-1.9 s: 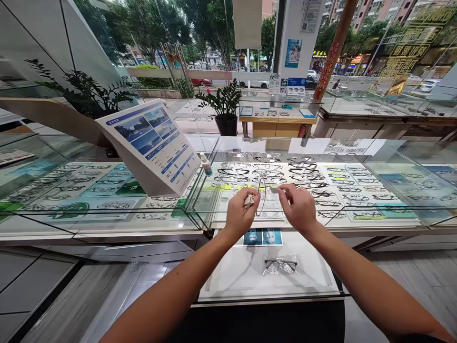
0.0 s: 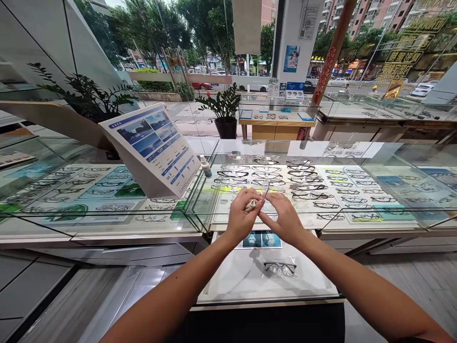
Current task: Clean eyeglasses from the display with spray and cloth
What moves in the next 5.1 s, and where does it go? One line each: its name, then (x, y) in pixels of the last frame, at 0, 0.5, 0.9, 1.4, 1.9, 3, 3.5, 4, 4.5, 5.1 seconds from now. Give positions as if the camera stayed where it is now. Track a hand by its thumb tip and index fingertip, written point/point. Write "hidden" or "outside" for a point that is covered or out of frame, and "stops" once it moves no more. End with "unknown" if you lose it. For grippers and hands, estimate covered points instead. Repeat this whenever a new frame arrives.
clear-framed eyeglasses: (265, 195) (266, 196) (268, 193) (269, 194) (269, 191) (263, 210) (260, 213) (270, 201) (270, 201) (264, 210)
beige cleaning cloth: (251, 205) (250, 203) hidden hidden hidden (196, 200) stops
small spray bottle: (206, 167) (206, 167) (206, 167) (206, 167) (205, 165) (245, 199) (246, 199) (253, 209) (253, 210) (245, 201)
left hand: (263, 200)/(262, 202) (262, 198)/(262, 198) (220, 178)/(226, 180) (208, 179)/(202, 168) (211, 169)/(208, 166) (254, 190)/(249, 207) (254, 190)/(247, 207) (267, 202)/(253, 215) (268, 204)/(252, 214) (250, 188)/(246, 209)
right hand: (259, 212)/(259, 198) (262, 209)/(260, 198) (262, 209)/(261, 197) (263, 209)/(262, 197) (263, 207)/(261, 196) (262, 209)/(252, 211) (261, 214)/(250, 215) (272, 199)/(260, 198) (271, 199)/(260, 198) (260, 212)/(250, 214)

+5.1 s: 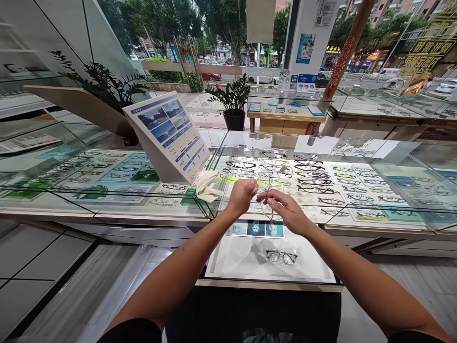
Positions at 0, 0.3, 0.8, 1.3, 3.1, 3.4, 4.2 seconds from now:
clear-framed eyeglasses: (270, 198) (270, 198) (272, 194) (270, 194) (273, 190) (282, 174) (304, 127)
beige cleaning cloth: (207, 186) (207, 186) hidden hidden (213, 184) (235, 165) (280, 163)
small spray bottle: (253, 188) (252, 187) (215, 145) (213, 153) hidden hidden (212, 157)
left hand: (257, 177)/(252, 197) (260, 178)/(253, 197) (221, 151)/(218, 149) (218, 159)/(216, 155) (223, 151)/(220, 161) (251, 133)/(243, 148) (288, 126)/(278, 142)
right hand: (267, 199)/(256, 201) (268, 199)/(258, 202) (271, 193)/(262, 194) (269, 193)/(260, 194) (272, 190)/(262, 190) (281, 176)/(271, 176) (317, 119)/(297, 121)

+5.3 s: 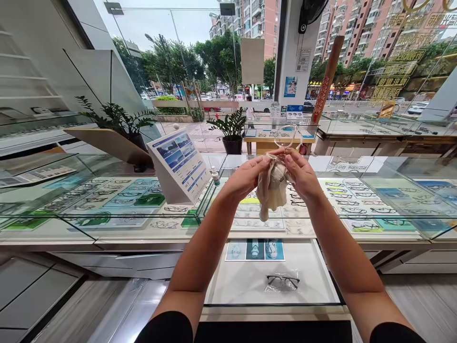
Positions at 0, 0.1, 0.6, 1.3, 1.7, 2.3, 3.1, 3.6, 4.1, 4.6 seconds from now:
clear-framed eyeglasses: (284, 150) (285, 149) (283, 150) (281, 152) (279, 153) (281, 154) (282, 156) (275, 172) stops
beige cleaning cloth: (272, 186) (272, 187) (269, 189) (271, 192) (270, 189) (267, 185) (265, 178) stops
left hand: (275, 159)/(280, 161) (274, 159)/(277, 164) (280, 169)/(279, 177) (281, 162)/(282, 166) (288, 170)/(282, 164) (287, 175)/(283, 163) (260, 150)/(267, 161) (262, 150)/(266, 160) (273, 156)/(269, 159) (271, 160)/(269, 158)
right hand: (285, 156)/(273, 154) (285, 155)/(274, 153) (283, 155)/(273, 154) (281, 156)/(272, 158) (279, 155)/(270, 159) (282, 156)/(273, 157) (285, 156)/(278, 161) (270, 172)/(263, 180) (271, 170)/(265, 175) (273, 168)/(268, 173)

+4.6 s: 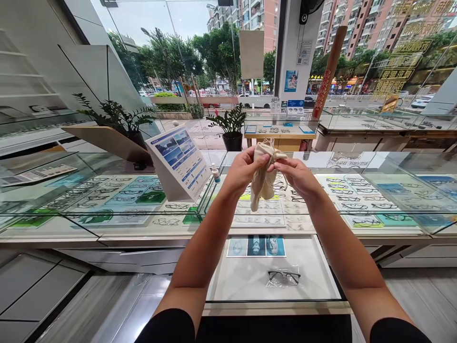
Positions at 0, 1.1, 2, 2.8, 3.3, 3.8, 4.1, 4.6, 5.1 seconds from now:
clear-framed eyeglasses: (276, 166) (273, 166) (271, 167) (282, 154) (277, 158) (272, 160) (271, 153) (270, 139) (273, 137)
beige cleaning cloth: (264, 173) (263, 168) (262, 182) (232, 151) (247, 160) (248, 163) (239, 156) (232, 154) (235, 153)
left hand: (272, 156)/(270, 154) (273, 164)/(266, 155) (266, 146)/(263, 154) (250, 141)/(244, 158) (272, 174)/(266, 133) (275, 176)/(267, 142) (269, 165)/(251, 133) (261, 152)/(237, 129) (262, 151)/(245, 124)
right hand: (273, 164)/(268, 170) (272, 166)/(269, 174) (267, 166)/(264, 173) (285, 153)/(278, 161) (285, 160)/(280, 172) (283, 162)/(278, 175) (288, 156)/(285, 146) (283, 158)/(301, 132) (289, 152)/(302, 130)

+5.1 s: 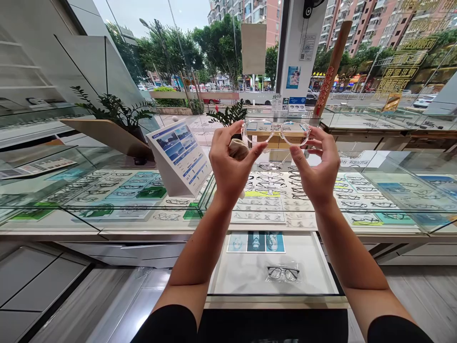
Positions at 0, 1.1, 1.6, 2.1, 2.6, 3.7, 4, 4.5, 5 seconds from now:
beige cleaning cloth: (238, 148) (241, 148) (240, 149) (245, 153) (244, 152) (246, 154) (245, 155) (245, 152) (249, 152)
left hand: (265, 147)/(248, 119) (266, 148)/(252, 125) (266, 149)/(250, 121) (268, 148)/(245, 120) (265, 147)/(241, 122) (266, 149)/(241, 126) (265, 148)/(240, 126) (266, 147)/(245, 124) (274, 150)/(253, 127)
right hand: (292, 148)/(306, 126) (293, 147)/(307, 126) (292, 149)/(307, 122) (289, 152)/(306, 123) (284, 153)/(303, 126) (283, 152)/(297, 129) (284, 152)/(299, 128) (308, 141)/(301, 131) (315, 137)/(306, 132)

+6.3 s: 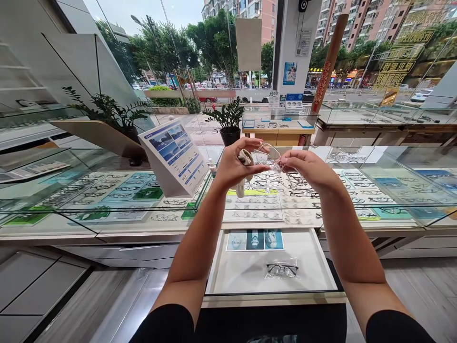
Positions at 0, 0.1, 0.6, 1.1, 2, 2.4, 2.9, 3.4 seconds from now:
clear-framed eyeglasses: (268, 156) (268, 156) (261, 148) (259, 144) (248, 158) (249, 159) (245, 162) hidden
beige cleaning cloth: (243, 168) (242, 172) (243, 190) (235, 162) hidden hidden hidden hidden
left hand: (273, 172)/(263, 143) (273, 169)/(264, 142) (277, 155)/(258, 167) (256, 148)/(252, 151) (244, 164)/(241, 162) (240, 165)/(240, 163) (239, 165)/(238, 163) (244, 162)/(239, 159)
right hand: (278, 160)/(280, 166) (277, 159)/(280, 164) (270, 155)/(266, 157) (270, 154)/(266, 155) (242, 217)/(253, 217) stops

